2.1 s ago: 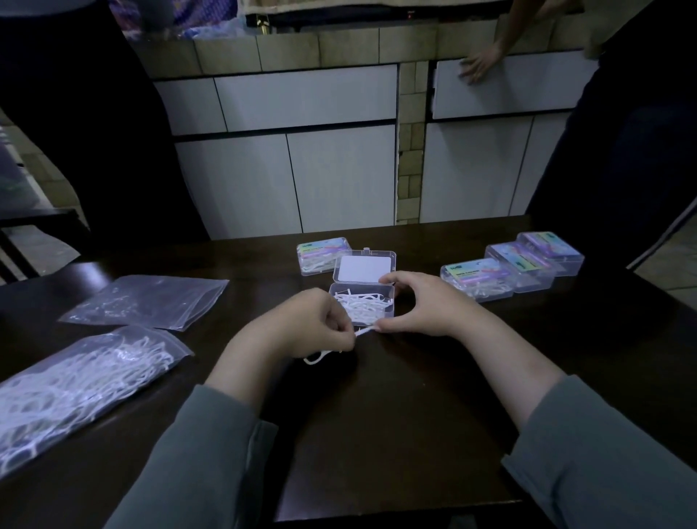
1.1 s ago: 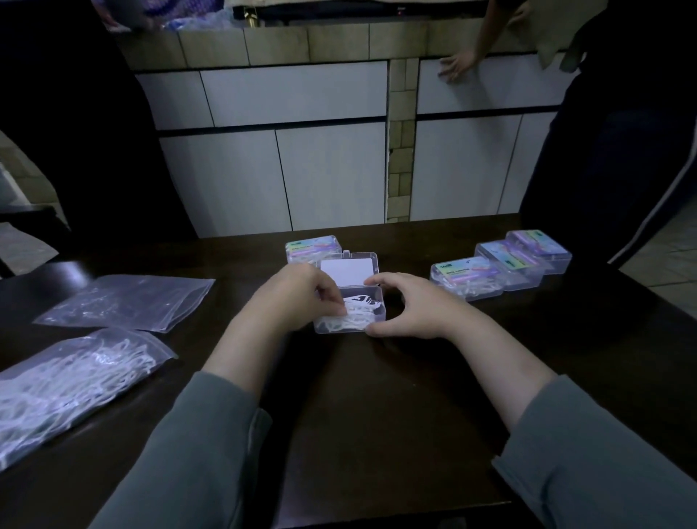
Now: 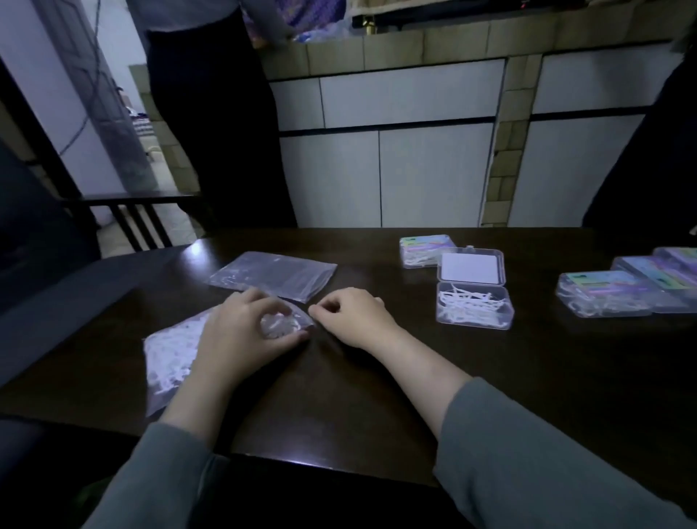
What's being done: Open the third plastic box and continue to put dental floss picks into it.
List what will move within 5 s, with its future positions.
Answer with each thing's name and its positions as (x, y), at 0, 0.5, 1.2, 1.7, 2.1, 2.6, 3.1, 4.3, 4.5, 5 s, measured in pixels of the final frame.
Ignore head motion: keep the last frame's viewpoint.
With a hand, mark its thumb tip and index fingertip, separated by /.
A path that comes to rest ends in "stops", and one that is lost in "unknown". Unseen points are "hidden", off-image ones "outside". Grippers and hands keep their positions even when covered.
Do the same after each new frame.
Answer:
clear zip bag: (207, 344) (237, 344) (350, 335) (366, 331) (365, 335) (363, 334) (357, 325) (347, 326) (345, 330) (344, 332)
heap of white floss picks: (191, 349) (217, 355) (352, 341) (367, 339) (366, 343) (365, 342) (360, 333) (347, 333) (343, 338) (342, 337)
left hand: (308, 332)/(289, 320) (332, 307)/(319, 311) (394, 277)/(391, 302) (403, 279)/(412, 293) (404, 283)/(410, 297) (395, 291)/(395, 297) (368, 277)/(365, 282) (348, 281)/(362, 260) (339, 279)/(330, 269) (300, 299)/(279, 307)
right hand: (309, 303)/(311, 312) (321, 300)/(323, 318) (389, 302)/(390, 308) (393, 283)/(395, 305) (396, 288)/(400, 309) (401, 298)/(402, 312) (404, 288)/(414, 308) (413, 297)/(416, 303) (401, 264)/(409, 276) (384, 310)/(392, 315)

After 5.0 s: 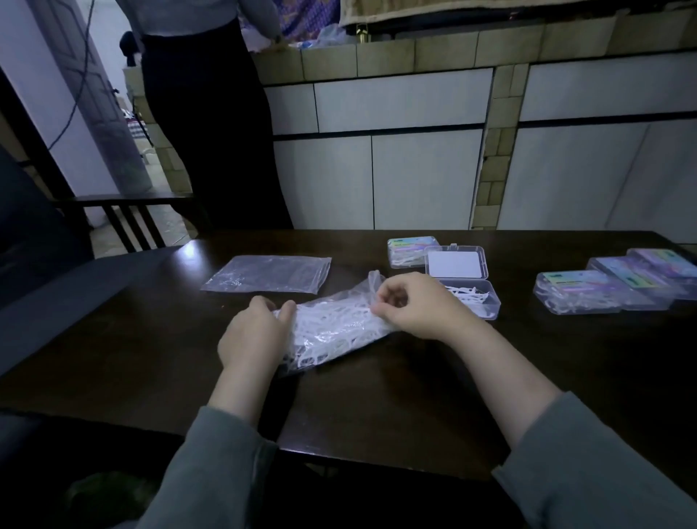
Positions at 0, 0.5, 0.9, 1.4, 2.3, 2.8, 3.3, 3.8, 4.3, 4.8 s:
clear zip bag: (330, 327) (333, 328) (331, 319) (293, 283) (285, 281) (279, 293) (282, 292) (270, 292) (275, 294) (275, 294)
heap of white floss picks: (328, 332) (327, 331) (325, 323) (289, 288) (296, 292) (285, 304) (294, 303) (279, 302) (298, 304) (298, 307)
left hand: (289, 297)/(268, 304) (269, 304)/(268, 318) (263, 286)/(261, 300) (240, 227)/(235, 229) (223, 211)/(223, 213) (238, 240)/(236, 238) (225, 238)/(223, 236) stops
right hand: (368, 306)/(376, 311) (382, 277)/(386, 293) (401, 281)/(396, 288) (369, 300)/(369, 309) (345, 295)/(344, 299) (327, 327)/(306, 291) (345, 298)/(339, 295) (305, 315)/(300, 283) (344, 306)/(335, 285) (322, 302)/(314, 278)

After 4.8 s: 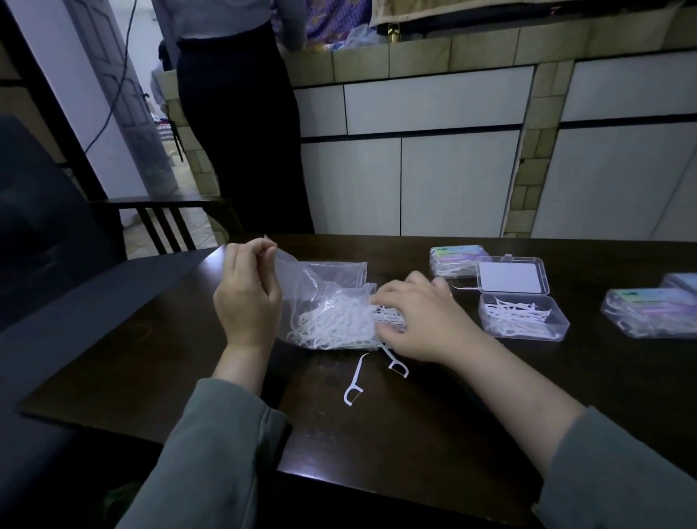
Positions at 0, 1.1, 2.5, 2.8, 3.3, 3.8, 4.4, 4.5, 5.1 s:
clear zip bag: (323, 308) (323, 308) (312, 274) (311, 303) (310, 308) (310, 306) (309, 299) (309, 298) (306, 291)
heap of white floss picks: (348, 323) (377, 322) (469, 335) stops
left hand: (268, 249)/(266, 249) (265, 250)/(262, 249) (260, 196)/(257, 194) (264, 251)/(263, 246) (262, 263)/(260, 262) (255, 261)/(252, 260) (249, 257)/(245, 256) stops
right hand: (370, 317)/(359, 290) (401, 322)/(386, 290) (360, 294)/(361, 309) (355, 316)/(333, 311) (348, 326)/(361, 322) (376, 292)/(376, 296) (370, 306)/(378, 305) (385, 303)/(392, 298) (355, 274)/(356, 275)

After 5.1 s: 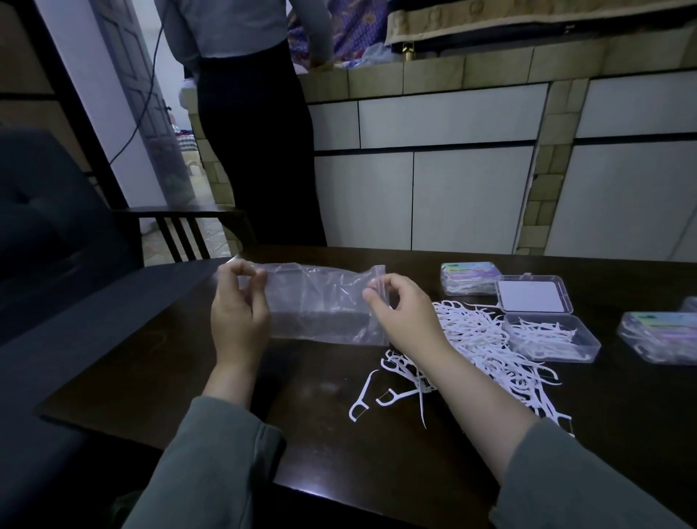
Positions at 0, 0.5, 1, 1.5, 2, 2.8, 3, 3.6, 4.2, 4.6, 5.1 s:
clear zip bag: (317, 305) (309, 330) (285, 342) (284, 348) (262, 352) stops
small bunch of white floss picks: hidden hidden hidden hidden hidden hidden (446, 332) (468, 303) (483, 253) (506, 250) (503, 255)
small bunch of white floss picks: hidden hidden hidden hidden hidden hidden (488, 349) (512, 316) (553, 268) (541, 273) (547, 323)
left hand: (263, 272)/(257, 273) (250, 299)/(238, 281) (294, 329)/(280, 309) (300, 325)/(294, 315) (436, 328)/(469, 309) (464, 344)/(462, 321) (460, 335)/(460, 317) (458, 307)/(456, 300) (469, 263)/(468, 257) (497, 264)/(495, 257) (492, 268)/(488, 263)
right hand: (365, 289)/(366, 291) (353, 304)/(359, 291) (301, 350)/(306, 322) (316, 352)/(324, 323) (495, 321)/(512, 331) (469, 367)/(502, 343) (487, 348)/(498, 339) (519, 313)/(516, 309) (566, 270)/(558, 265) (550, 288)/(541, 280) (565, 308)/(558, 301)

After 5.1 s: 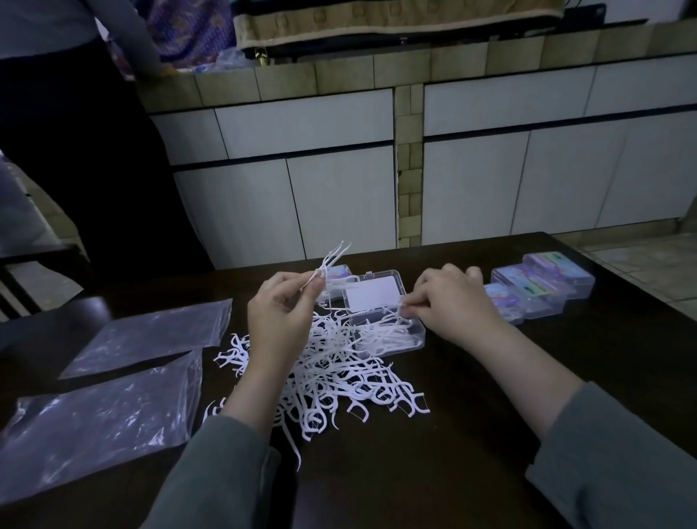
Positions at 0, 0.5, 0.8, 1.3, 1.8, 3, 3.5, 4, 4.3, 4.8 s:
small bunch of white floss picks: (329, 262) (332, 265) (361, 261) (382, 316) (405, 321) (392, 326) (389, 326) hidden hidden hidden
left hand: (319, 277)/(319, 271) (323, 280)/(325, 274) (356, 273)/(362, 269) (381, 313)/(379, 302) (404, 310)/(388, 320) (376, 323)/(391, 322) (374, 317)/(377, 313) (370, 309)/(370, 314) (350, 348)/(346, 330) (348, 371)/(349, 358)
right hand: (397, 301)/(394, 294) (383, 308)/(386, 291) (387, 347)/(389, 289) (403, 342)/(407, 290) (392, 339)/(402, 293) (393, 343)/(404, 295) (393, 342)/(405, 295) (395, 337)/(405, 287) (355, 384)/(374, 338) (372, 367)/(371, 350)

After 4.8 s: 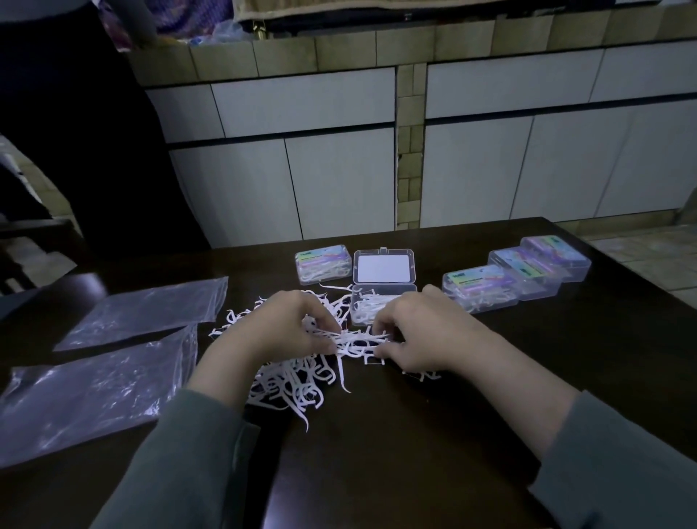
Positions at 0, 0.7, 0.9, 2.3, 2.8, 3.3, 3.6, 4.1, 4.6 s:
small bunch of white floss picks: (335, 342) (322, 281) (318, 269) (387, 259) (384, 295) (369, 292) (377, 301) hidden hidden
small bunch of white floss picks: (371, 342) (401, 308) (413, 295) hidden hidden hidden hidden hidden hidden
left hand: (343, 347)/(344, 335) (324, 288)/(323, 291) (318, 271)/(319, 280) (383, 254)/(387, 252) (380, 289)/(382, 284) (362, 284)/(368, 281) (367, 300)/(370, 296) (361, 304)/(361, 301) (355, 307)/(351, 303)
right hand: (366, 344)/(366, 328) (388, 294)/(388, 294) (401, 271)/(400, 270) (393, 321)/(401, 269) stops

